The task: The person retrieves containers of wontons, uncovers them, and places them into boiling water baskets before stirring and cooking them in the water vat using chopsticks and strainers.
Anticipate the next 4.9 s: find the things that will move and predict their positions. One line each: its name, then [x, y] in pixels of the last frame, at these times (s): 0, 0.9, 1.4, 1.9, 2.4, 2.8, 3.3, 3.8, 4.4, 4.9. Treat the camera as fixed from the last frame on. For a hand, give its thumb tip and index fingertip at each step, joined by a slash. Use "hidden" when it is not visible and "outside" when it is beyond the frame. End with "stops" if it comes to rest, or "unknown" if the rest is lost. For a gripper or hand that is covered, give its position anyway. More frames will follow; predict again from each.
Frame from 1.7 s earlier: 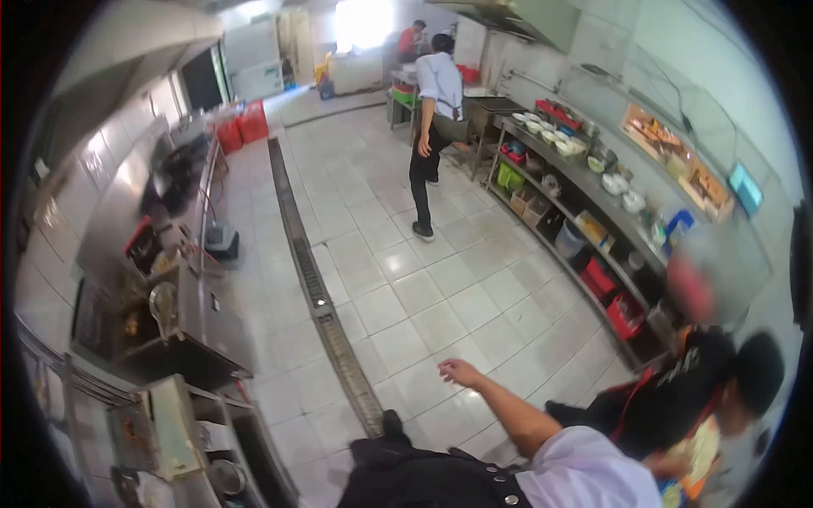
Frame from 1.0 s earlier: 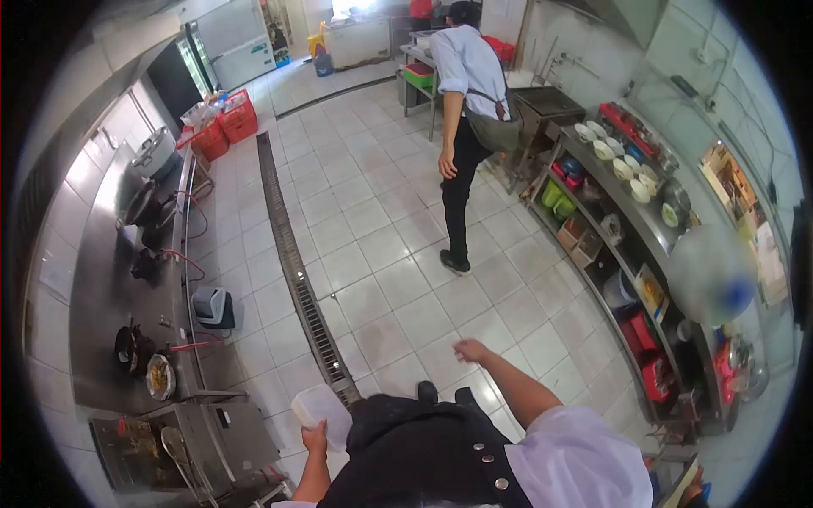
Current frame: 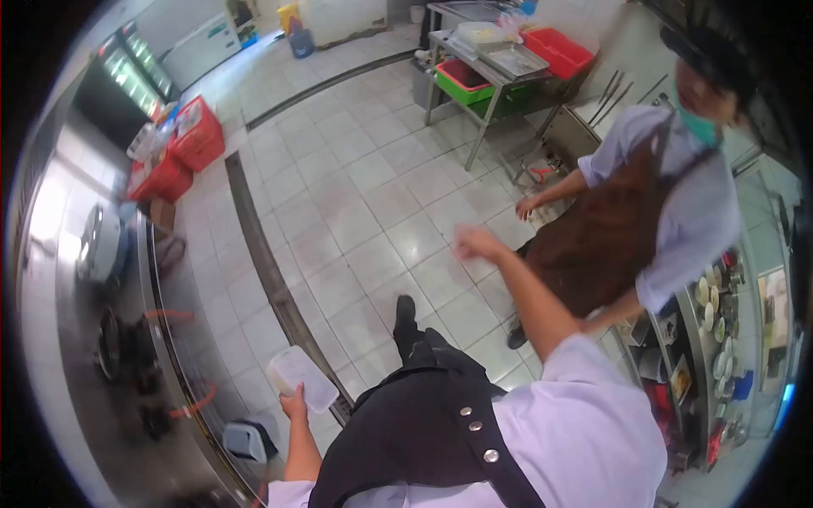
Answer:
clear plastic tub of floured wontons: [302, 380] [307, 154] [356, 43] [444, 17] [471, 30] hidden hidden hidden hidden [466, 23]
clear plastic tub of yellow wontons: [483, 34] [483, 34] [478, 32] [487, 42] [321, 181] [273, 280] outside outside [507, 505] [515, 460]
translucent plastic lid: [302, 377] [309, 151] [358, 43] [445, 17] [472, 30] hidden hidden hidden hidden [467, 22]
left hand: [304, 385]/[289, 390] [308, 157]/[295, 159] [355, 38]/[348, 44] [439, 14]/[443, 22] [483, 34]/[485, 38] [485, 34]/[488, 28] [536, 151]/[547, 151] [419, 203]/[423, 205] [325, 200]/[334, 202] [394, 102]/[400, 102]
right hand: [458, 236]/[455, 232] [456, 34]/[454, 43] [476, 35]/[477, 43] [464, 59]/[466, 67] [289, 201]/[294, 209] [254, 294]/[261, 302] [304, 497]/[314, 498] outside outside/[484, 507] [419, 251]/[413, 256]

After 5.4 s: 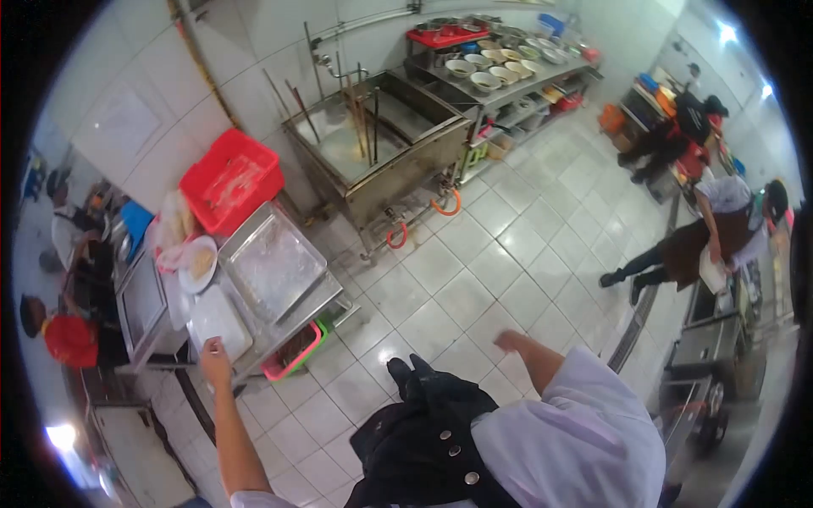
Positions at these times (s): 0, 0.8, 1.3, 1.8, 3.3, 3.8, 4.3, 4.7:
clear plastic tub of floured wontons: [218, 323] [197, 329] [194, 331] [207, 331] [205, 324] [194, 325] [179, 314] [203, 316]
translucent plastic lid: [217, 321] [196, 328] [191, 329] [165, 316] hidden hidden hidden hidden
white paper cover sheet: hidden hidden hidden [180, 327] [201, 319] [213, 281] [167, 329] [179, 372]
left hand: [218, 341]/[217, 339] [194, 307]/[188, 314] [188, 307]/[188, 318] [202, 337]/[206, 339] [200, 328]/[203, 327] [210, 336]/[203, 323] [175, 331]/[185, 331] [179, 374]/[180, 374]
right hand: [494, 348]/[494, 345] [214, 379]/[206, 363] [212, 373]/[210, 364] [193, 332]/[194, 328] [215, 324]/[213, 309] [215, 285]/[223, 279] [178, 346]/[171, 337] [206, 340]/[203, 337]

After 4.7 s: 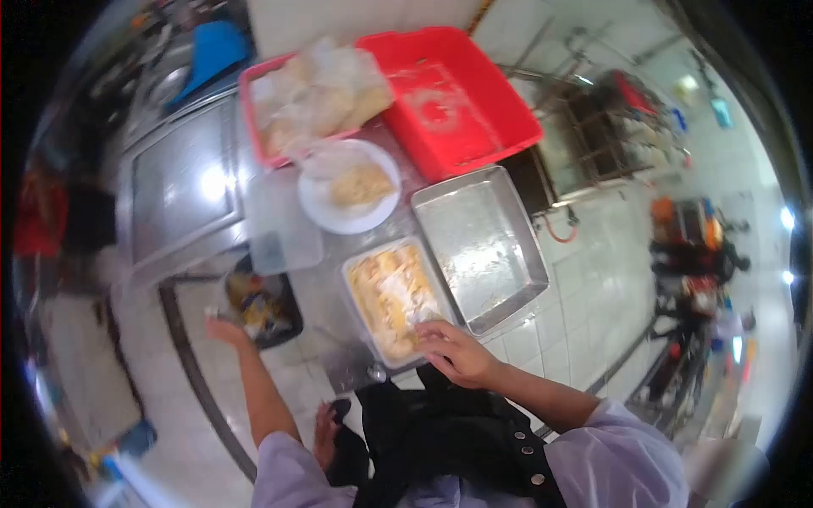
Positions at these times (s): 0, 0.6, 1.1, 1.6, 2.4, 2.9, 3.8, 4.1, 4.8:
white paper cover sheet: [213, 314] [261, 318] hidden hidden hidden hidden hidden hidden hidden
left hand: [210, 315]/[208, 311] [234, 331]/[219, 330] [501, 284]/[489, 268] [614, 255]/[613, 241] [630, 176]/[625, 147] [638, 176]/[637, 160] [638, 174]/[639, 165] [635, 168]/[637, 160] [632, 170]/[631, 161]
right hand: [428, 357]/[421, 350] [493, 353]/[485, 345] [605, 250]/[605, 245] [624, 223]/[623, 217] [602, 125]/[604, 118] [580, 90]/[575, 89] [602, 108]/[598, 105] [638, 155]/[636, 158] [649, 128]/[650, 126]

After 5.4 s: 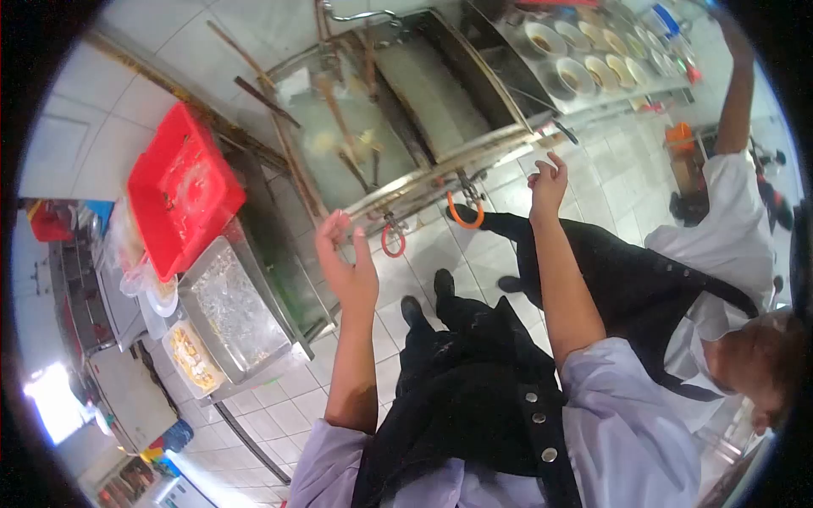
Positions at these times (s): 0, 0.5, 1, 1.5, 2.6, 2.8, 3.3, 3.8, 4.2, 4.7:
metal tongs: hidden hidden hidden outside [391, 50] [363, 60] [346, 72] [350, 70] [355, 78] [353, 77]
left hand: [361, 228]/[344, 216] [535, 274]/[530, 262] [495, 257]/[489, 260] [565, 260]/[557, 262] [513, 297]/[506, 302] [512, 307]/[505, 305] [507, 312]/[502, 311] [511, 308]/[506, 307] [513, 305]/[508, 305] [298, 234]/[316, 243]
right hand: [540, 163]/[545, 155] [572, 219]/[568, 213] [635, 38]/[634, 36] outside [404, 45]/[400, 38] [364, 55]/[364, 50] [346, 71]/[356, 60] [352, 59]/[354, 54] [358, 64]/[359, 63] [354, 64]/[357, 66]

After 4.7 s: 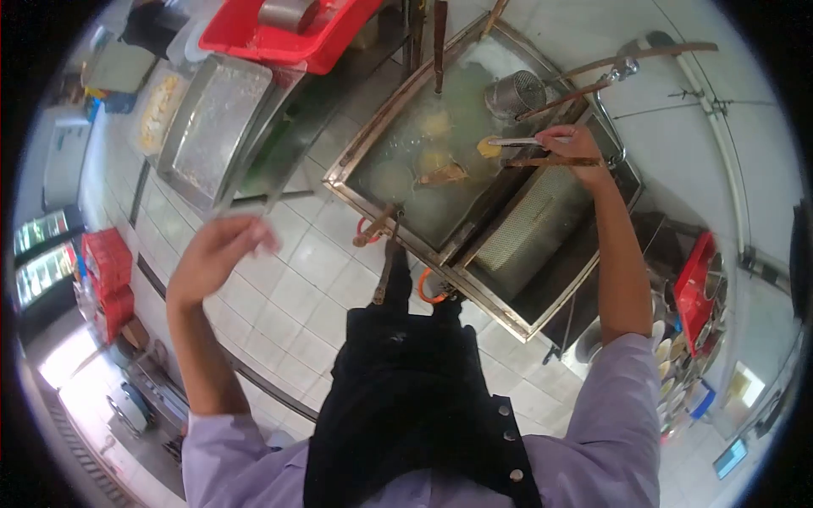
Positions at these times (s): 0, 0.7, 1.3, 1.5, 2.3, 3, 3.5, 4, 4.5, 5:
metal tongs: [523, 142] [522, 149] [528, 153] [530, 153] [533, 149] hidden hidden hidden [509, 147] [522, 112]
strainer basket with dark wooden handle: [438, 79] [450, 87] [452, 99] [451, 97] [443, 107] [429, 59] stops
strainer basket with brown wooden handle: [521, 163] [521, 163] [521, 163] [521, 163] [521, 163] [561, 169] [503, 163] [512, 158] [506, 161] [561, 208]
left hand: [262, 229]/[269, 247] [469, 54]/[469, 52] [463, 76]/[466, 71] [462, 77]/[472, 64] [488, 100]/[460, 90] [573, 180]/[571, 181] [618, 171]/[617, 173] [617, 180]/[620, 188] [605, 175]/[604, 186] [545, 187]/[552, 192]
right hand: [541, 139]/[541, 141] [547, 149]/[546, 151] [554, 153]/[553, 152] [554, 153]/[553, 152] [555, 154]/[550, 151] [558, 162]/[556, 158] [597, 153]/[588, 141] [585, 154]/[585, 138] [554, 151]/[552, 132] [536, 118]/[534, 102]

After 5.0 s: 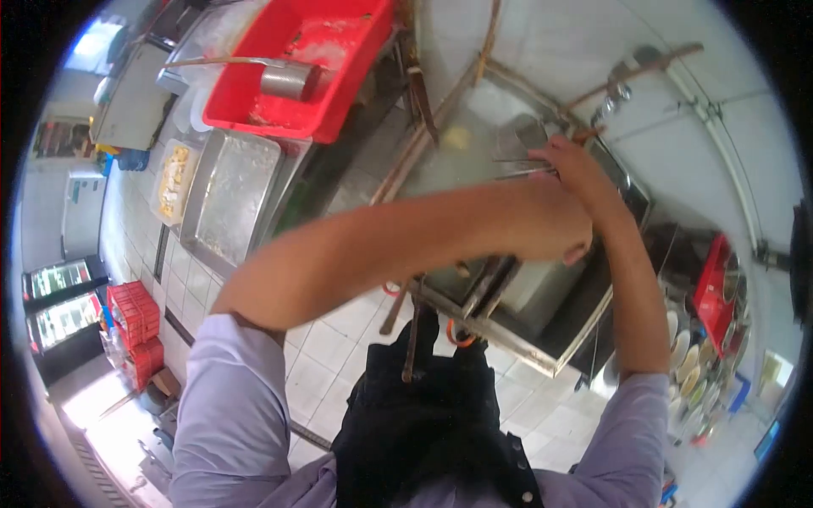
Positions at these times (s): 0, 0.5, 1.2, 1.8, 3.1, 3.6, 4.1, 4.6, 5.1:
metal tongs: [523, 166] [471, 130] [470, 134] [463, 140] [474, 154] [694, 391] [735, 385] hidden hidden
strainer basket with brown wooden handle: [572, 254] [533, 204] stops
left hand: [550, 250]/[558, 251] [366, 161]/[383, 147] [334, 232]/[343, 231] [359, 234]/[369, 235] [358, 279]/[361, 277] [399, 413]/[383, 423] outside/[703, 503] unknown
right hand: [537, 171]/[534, 154] [486, 127]/[495, 120] [482, 128]/[489, 122] [477, 135]/[483, 129] [492, 149]/[498, 138] [689, 403]/[691, 396] [733, 383]/[736, 381] [731, 410]/[736, 407] [601, 364]/[602, 358]

